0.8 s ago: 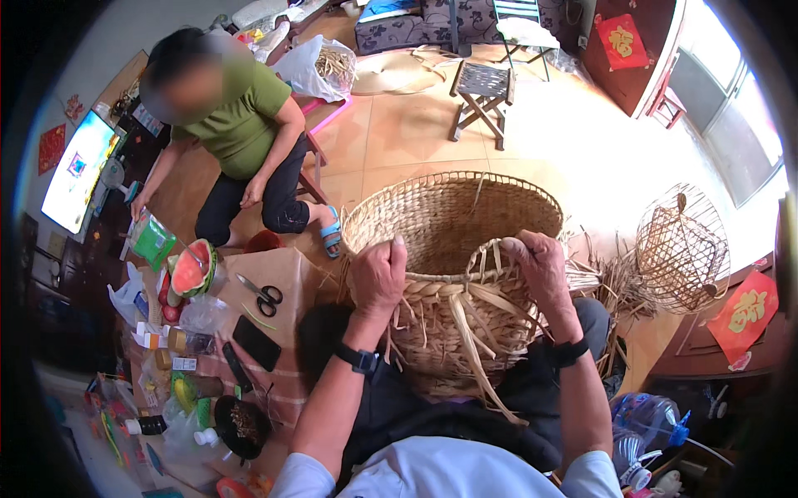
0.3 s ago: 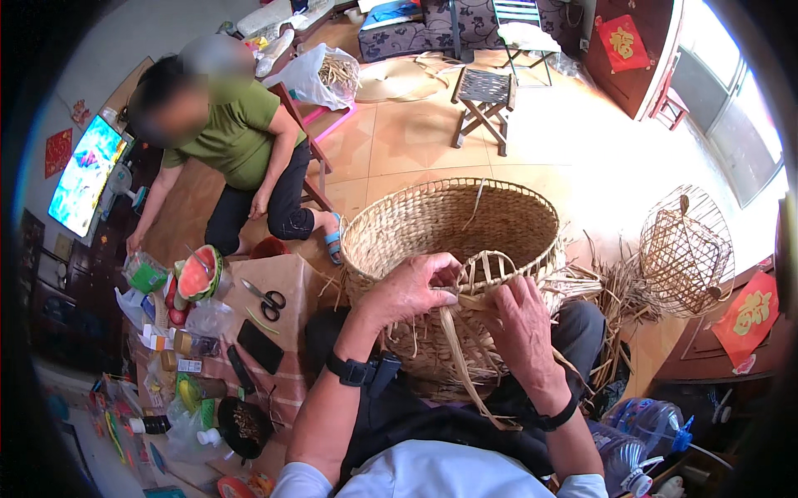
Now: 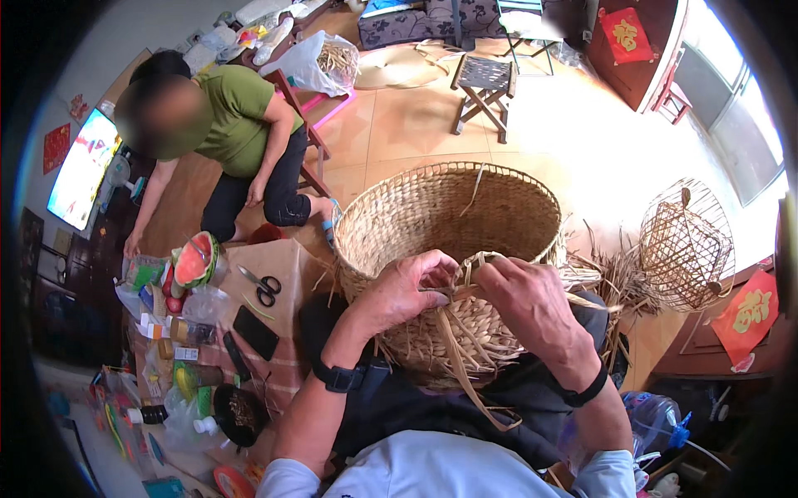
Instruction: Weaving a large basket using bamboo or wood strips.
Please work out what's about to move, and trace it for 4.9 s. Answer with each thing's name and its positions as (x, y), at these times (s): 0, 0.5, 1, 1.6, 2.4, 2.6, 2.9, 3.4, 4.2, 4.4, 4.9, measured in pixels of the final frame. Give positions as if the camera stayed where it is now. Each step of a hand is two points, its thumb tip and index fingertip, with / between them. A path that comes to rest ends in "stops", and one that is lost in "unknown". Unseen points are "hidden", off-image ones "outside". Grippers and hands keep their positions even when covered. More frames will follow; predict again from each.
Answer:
loose weaving strips: (454, 349) (455, 346) (466, 334) (477, 323) (481, 306) (478, 304) (476, 305) (474, 296) (479, 312) (479, 310) (501, 307)
left hand: (443, 301)/(453, 273) (453, 288)/(460, 273) (457, 287)/(466, 271) (461, 285)/(469, 272) (466, 297)/(461, 280) (459, 293)/(454, 280) (455, 288)/(453, 273) (463, 274)/(460, 281) (453, 275)/(459, 276) (459, 278)/(461, 281) (453, 253)/(438, 234)
right hand: (487, 295)/(492, 286) (466, 333)/(485, 315) (458, 324)/(464, 317) (473, 323)/(474, 307) (475, 299)/(487, 303) (476, 300)/(486, 305) (477, 306)/(486, 311) (479, 294)/(483, 304) (488, 317)/(496, 326) (482, 308)/(492, 315) (486, 238)/(491, 240)

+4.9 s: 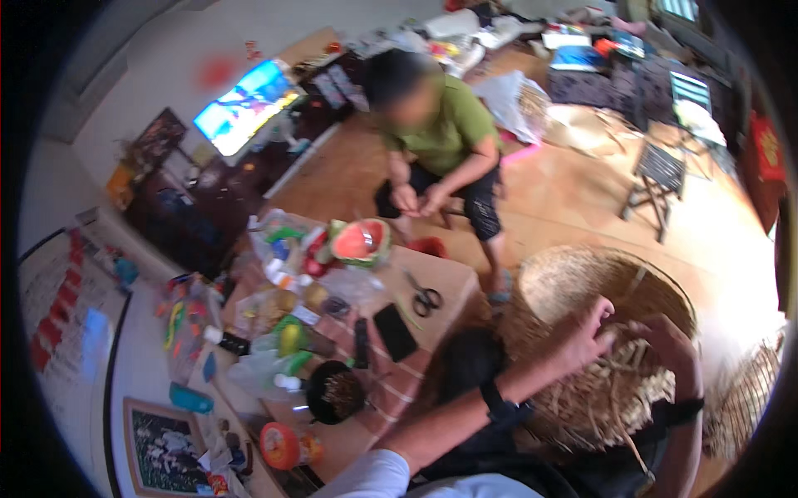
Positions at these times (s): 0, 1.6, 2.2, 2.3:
left hand: (603, 333)/(597, 312) (603, 364)/(602, 342) (612, 364)/(606, 349) (612, 365)/(606, 349)
right hand: (628, 328)/(628, 332) (673, 272)/(671, 267) (626, 382)/(628, 370) (624, 383)/(627, 371)

